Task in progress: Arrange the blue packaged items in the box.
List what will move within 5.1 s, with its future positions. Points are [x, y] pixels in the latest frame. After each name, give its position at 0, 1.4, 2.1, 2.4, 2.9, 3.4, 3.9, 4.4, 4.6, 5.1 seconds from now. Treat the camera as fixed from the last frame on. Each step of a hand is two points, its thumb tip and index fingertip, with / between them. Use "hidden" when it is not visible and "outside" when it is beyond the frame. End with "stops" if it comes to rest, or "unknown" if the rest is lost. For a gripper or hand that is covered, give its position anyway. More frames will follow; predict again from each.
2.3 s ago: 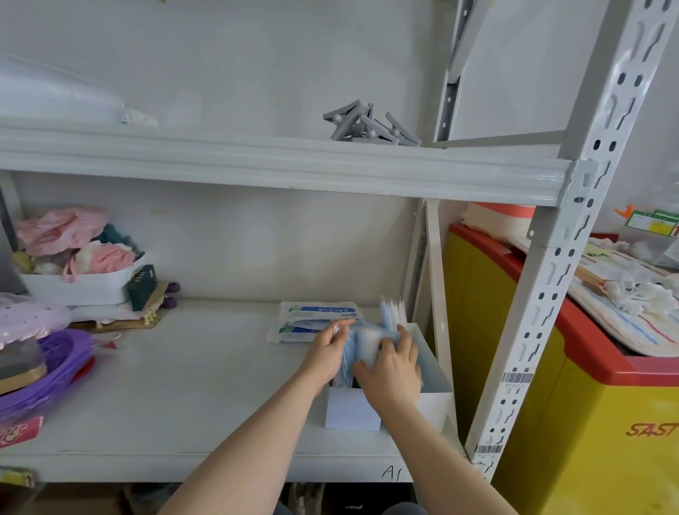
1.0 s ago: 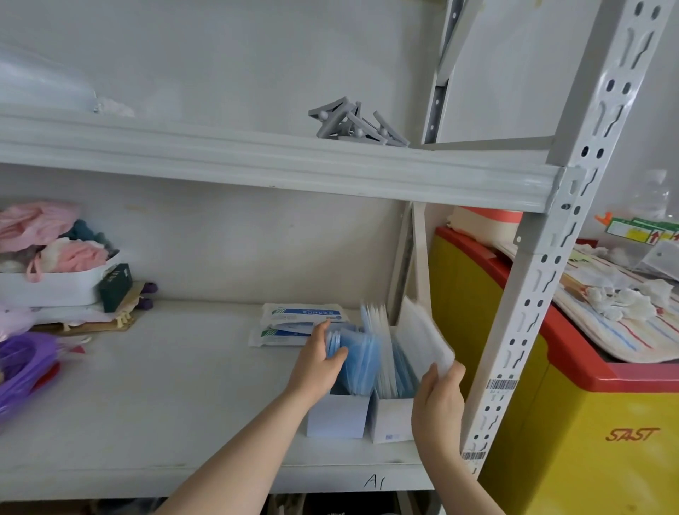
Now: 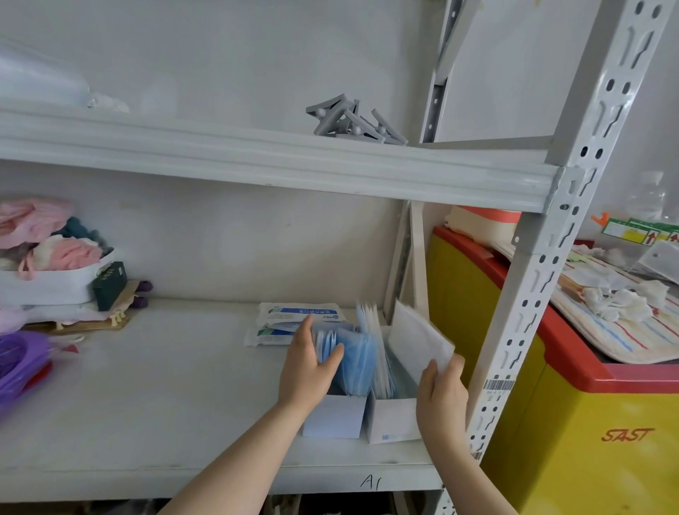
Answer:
white packaged mask: [419, 342] [432, 328] [401, 337] [402, 338] [401, 339] [402, 368] hidden hidden hidden hidden
small bunch of blue packaged masks: [398, 376] [392, 334] [371, 287] [372, 277] [355, 261] [367, 243] [355, 271] [371, 267] [379, 255] [369, 268]
left hand: [338, 342]/[312, 312] [420, 364]/[406, 363] [358, 294]/[364, 278] [361, 287]/[365, 271] [345, 271]/[347, 256] [344, 244]/[342, 221] [345, 327]/[322, 329] [327, 325]/[333, 330] [352, 322]/[334, 339] [342, 325]/[324, 338]
right hand: [434, 361]/[438, 358] [444, 353]/[450, 356] [409, 358]/[413, 352] [411, 341]/[417, 335] [384, 345]/[409, 326] [372, 253]/[378, 262] [363, 287]/[364, 282] [371, 285]/[372, 286] [378, 273]/[378, 277] [368, 288]/[372, 281]

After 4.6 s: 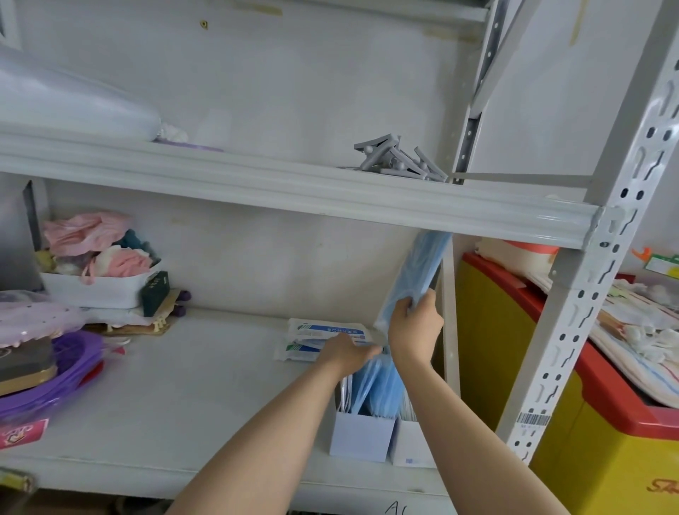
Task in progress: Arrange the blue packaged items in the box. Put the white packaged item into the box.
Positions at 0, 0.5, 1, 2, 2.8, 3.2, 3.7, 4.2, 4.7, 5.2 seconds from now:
small bunch of blue packaged masks: [415, 280] [404, 291] [405, 294] [366, 379] hidden hidden hidden hidden hidden hidden
white packaged mask: hidden hidden hidden [345, 388] [344, 384] [340, 381] [355, 371] [455, 303] [434, 372] hidden
left hand: [384, 343]/[364, 359] [373, 346]/[354, 358] [384, 360]/[365, 362] [347, 334]/[354, 337] [336, 363]/[343, 359] [331, 363]/[337, 353] [338, 343]/[349, 362] [344, 347]/[345, 350] [373, 344]/[362, 360] [370, 339]/[362, 336]
right hand: [411, 297]/[411, 301] [401, 311]/[405, 305] [411, 306]/[412, 302] [368, 355]/[368, 352] [379, 373]/[341, 340] [357, 361]/[376, 384] [348, 366]/[350, 346] [472, 324]/[462, 339] [433, 385]/[440, 387] [412, 369]/[430, 354]

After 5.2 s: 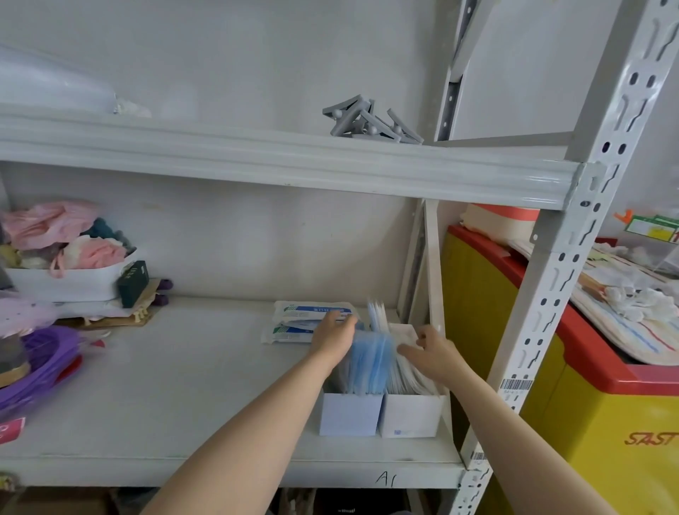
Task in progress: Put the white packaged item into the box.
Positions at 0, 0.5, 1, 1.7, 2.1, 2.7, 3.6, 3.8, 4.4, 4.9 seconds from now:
blue mask in clear wrapper: hidden hidden hidden [385, 271] [338, 300] [339, 315] [347, 341] hidden hidden hidden
stack of blue packaged masks: [365, 363] [366, 367] [366, 367] [366, 367] [366, 367] [366, 367] [366, 367] [352, 363] stops
stack of white packaged masks: [403, 370] [405, 365] [408, 366] [405, 370] [405, 370] [405, 370] [405, 370] [405, 370] [401, 364] [398, 355]
left hand: [354, 316]/[346, 314] [377, 309]/[360, 313] [381, 303]/[371, 307] [319, 310]/[324, 311] [312, 287]/[329, 301] [316, 294]/[332, 303] [360, 301]/[347, 330] [362, 304]/[344, 337] [358, 331]/[342, 305] [346, 330]/[325, 314]
right hand: [397, 344]/[415, 327] [374, 320]/[386, 311] [375, 317]/[392, 313] [400, 265]/[405, 288] [354, 283]/[355, 300] [347, 302]/[350, 304] [365, 324]/[379, 326] [368, 327]/[371, 330] [409, 334]/[413, 334] [397, 337]/[405, 329]

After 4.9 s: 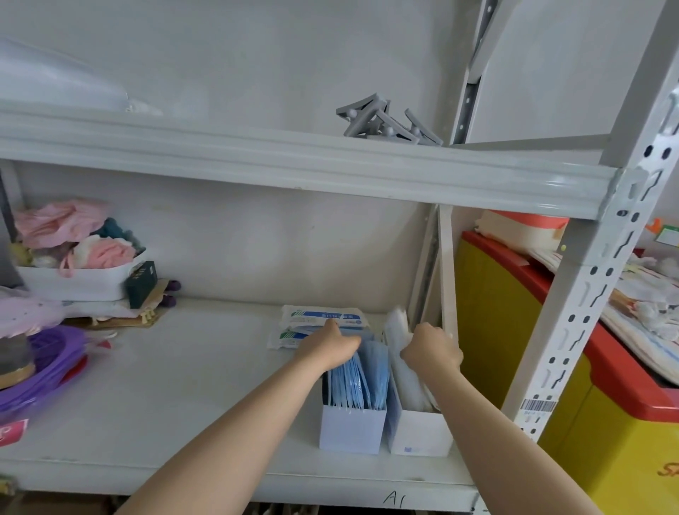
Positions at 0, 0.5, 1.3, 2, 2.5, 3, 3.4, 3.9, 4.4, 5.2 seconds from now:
stack of blue packaged masks: [358, 377] [359, 376] [359, 379] [353, 354] [348, 355] [351, 361] stops
stack of white packaged masks: [410, 367] [411, 370] [418, 379] [418, 379] [418, 379] [418, 379] [418, 379] [418, 379] [411, 365] [417, 360]
left hand: [355, 340]/[334, 322] [353, 335]/[346, 327] [358, 340]/[371, 367] [318, 374]/[324, 371] [320, 352]/[324, 370] [343, 366]/[328, 368] [334, 364]/[329, 369] [348, 363]/[347, 344] [405, 326]/[368, 300] [408, 339]/[398, 333]
right hand: [409, 348]/[417, 340] [410, 344]/[414, 338] [343, 342]/[372, 346] [358, 361]/[383, 337] [341, 399]/[367, 346] [337, 396]/[340, 364] [357, 379]/[359, 379] [354, 360]/[363, 333] [421, 378]/[428, 364] [429, 378]/[428, 363]

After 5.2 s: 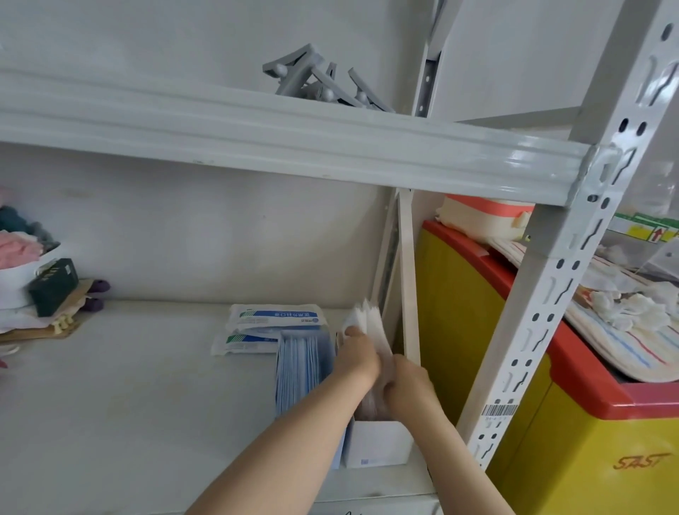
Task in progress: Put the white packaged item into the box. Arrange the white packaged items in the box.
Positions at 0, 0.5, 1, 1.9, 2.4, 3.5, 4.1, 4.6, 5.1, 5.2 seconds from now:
stack of blue packaged masks: [299, 374] [299, 374] [299, 374] [299, 374] [299, 374] [299, 374] [320, 386] [322, 386] [308, 387] [308, 387]
stack of white packaged masks: [375, 363] [378, 371] [381, 385] [374, 381] [377, 395] [370, 388] [365, 377] [367, 376] [371, 385] [371, 385]
pale blue open box: [324, 409] [324, 409] [324, 409] [324, 409] [324, 409] [308, 431] [313, 445] stops
left hand: [366, 339]/[356, 332] [373, 351]/[347, 327] [378, 365]/[352, 348] [368, 356]/[373, 357] [361, 377]/[359, 351] [279, 370]/[272, 337] [313, 366]/[295, 336] [319, 367]/[295, 339] [238, 371]/[245, 356] [240, 368]/[245, 350]
right hand: [388, 382]/[387, 365] [395, 374]/[391, 359] [382, 381]/[387, 368] [367, 382]/[378, 387] [393, 382]/[389, 363] [405, 398]/[402, 388] [352, 382]/[364, 357] [351, 381]/[369, 353] [295, 367]/[311, 340] [297, 367]/[308, 341]

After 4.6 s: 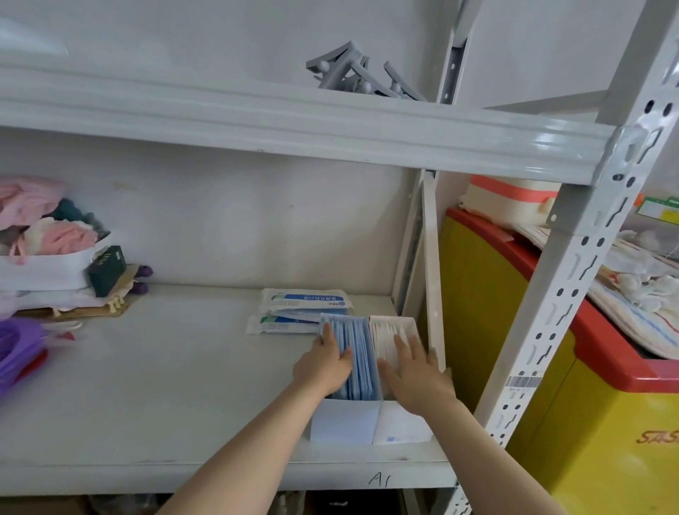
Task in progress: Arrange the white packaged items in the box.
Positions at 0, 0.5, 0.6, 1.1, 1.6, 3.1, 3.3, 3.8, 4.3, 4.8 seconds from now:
white pack with blue label: [306, 298] [306, 298] [306, 298] [306, 298] [267, 313] [235, 334] [243, 335] [224, 311] [266, 343] [274, 355]
white pack with blue label: [286, 323] [286, 323] [286, 323] [281, 321] [260, 345] [259, 382] [262, 386] [260, 373] [281, 366] [296, 372]
left hand: [349, 344]/[326, 319] [273, 347]/[278, 334] [275, 345]/[278, 329] [262, 350]/[265, 330] [245, 374]/[249, 362] [218, 368]/[215, 351] [223, 370]/[225, 352] [200, 335]/[198, 331] [254, 386]/[259, 363] [280, 398]/[291, 385]
right hand: [379, 356]/[395, 332] [327, 342]/[341, 319] [329, 342]/[338, 320] [329, 342]/[338, 321] [327, 345]/[336, 328] [263, 374]/[265, 376] [249, 384]/[257, 385] [243, 353]/[233, 338] [287, 353]/[296, 353] [294, 350]/[290, 358]

